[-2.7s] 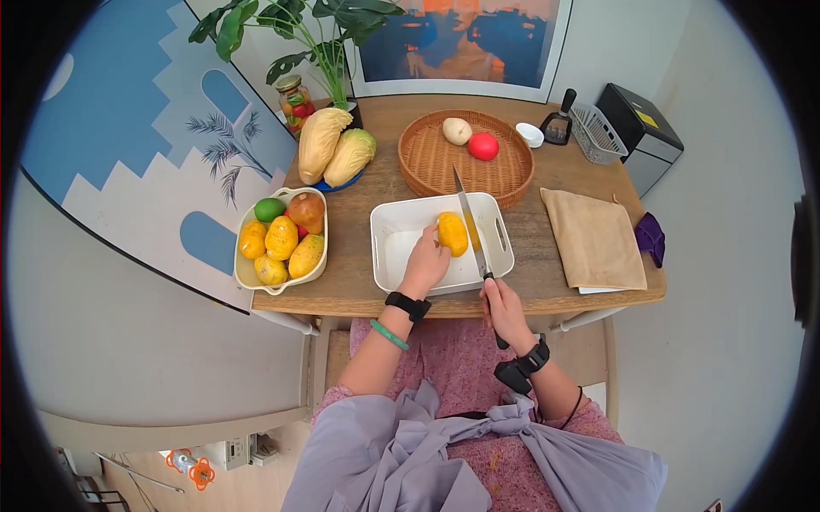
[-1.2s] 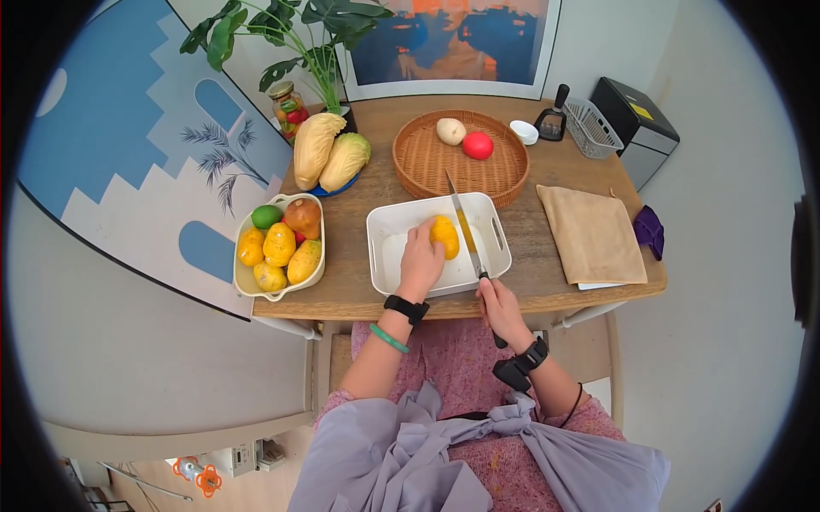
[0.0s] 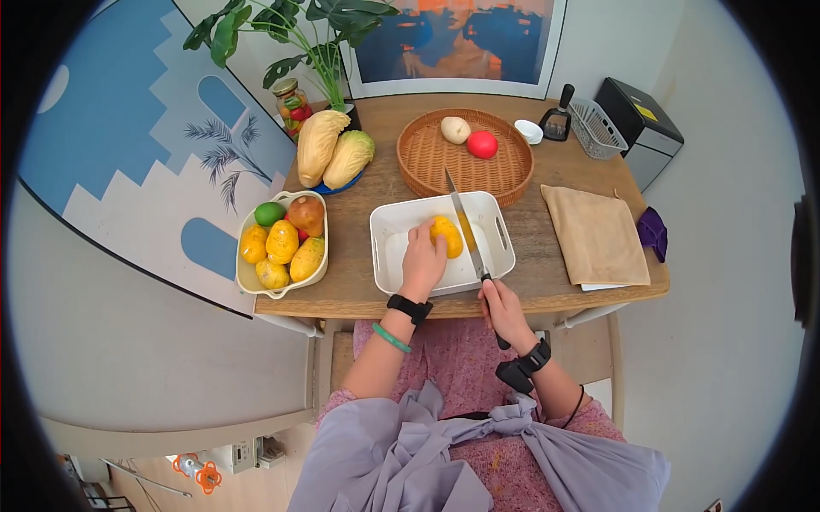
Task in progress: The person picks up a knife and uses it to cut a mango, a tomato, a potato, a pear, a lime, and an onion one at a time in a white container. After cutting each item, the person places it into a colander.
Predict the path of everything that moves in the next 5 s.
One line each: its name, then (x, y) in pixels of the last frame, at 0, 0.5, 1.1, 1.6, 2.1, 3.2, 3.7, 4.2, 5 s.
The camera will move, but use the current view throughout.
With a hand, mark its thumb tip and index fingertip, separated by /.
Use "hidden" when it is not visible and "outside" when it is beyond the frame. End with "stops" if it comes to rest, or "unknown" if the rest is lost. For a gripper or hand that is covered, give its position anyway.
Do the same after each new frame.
left hand: (439, 239)/(431, 221) (440, 239)/(429, 223) (436, 242)/(430, 222) (440, 239)/(432, 229) (441, 240)/(431, 231) (440, 243)/(436, 226) (439, 242)/(433, 225) (449, 249)/(447, 229) (442, 244)/(439, 225)

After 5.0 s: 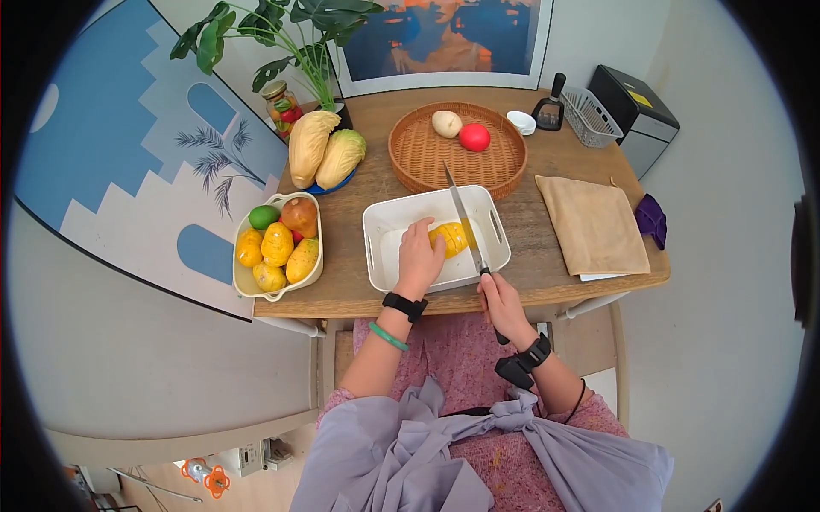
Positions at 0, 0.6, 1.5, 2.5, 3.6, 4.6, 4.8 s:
yellow mango: (447, 239) (446, 238) (445, 241) (450, 237) (448, 231) (459, 248) (461, 251)
left hand: (436, 239)/(433, 220) (438, 240)/(434, 226) (437, 239)/(431, 224) (455, 249)/(441, 225) (449, 246)/(436, 218) (453, 265)/(441, 238) (450, 267)/(440, 239)

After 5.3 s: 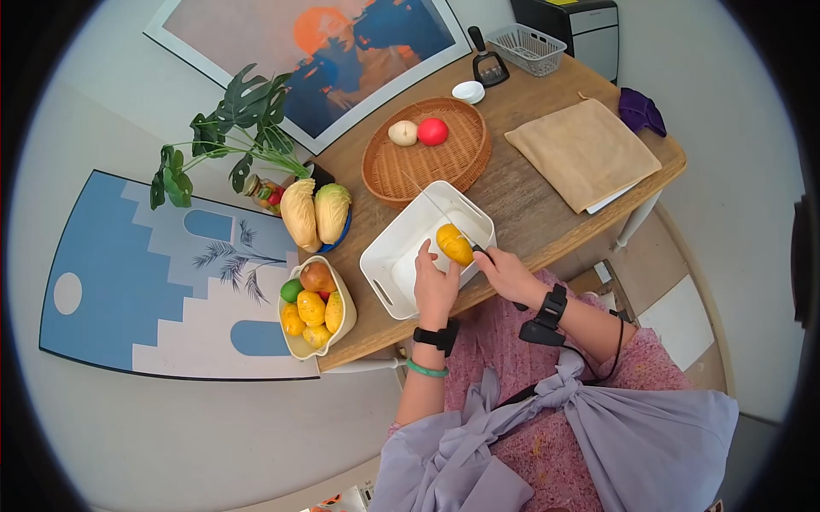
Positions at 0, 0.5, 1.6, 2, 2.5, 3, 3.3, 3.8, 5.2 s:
yellow mango: (454, 244) (452, 248) (450, 251) (447, 246) (446, 246) (451, 246) (451, 247) (437, 235) (450, 222)

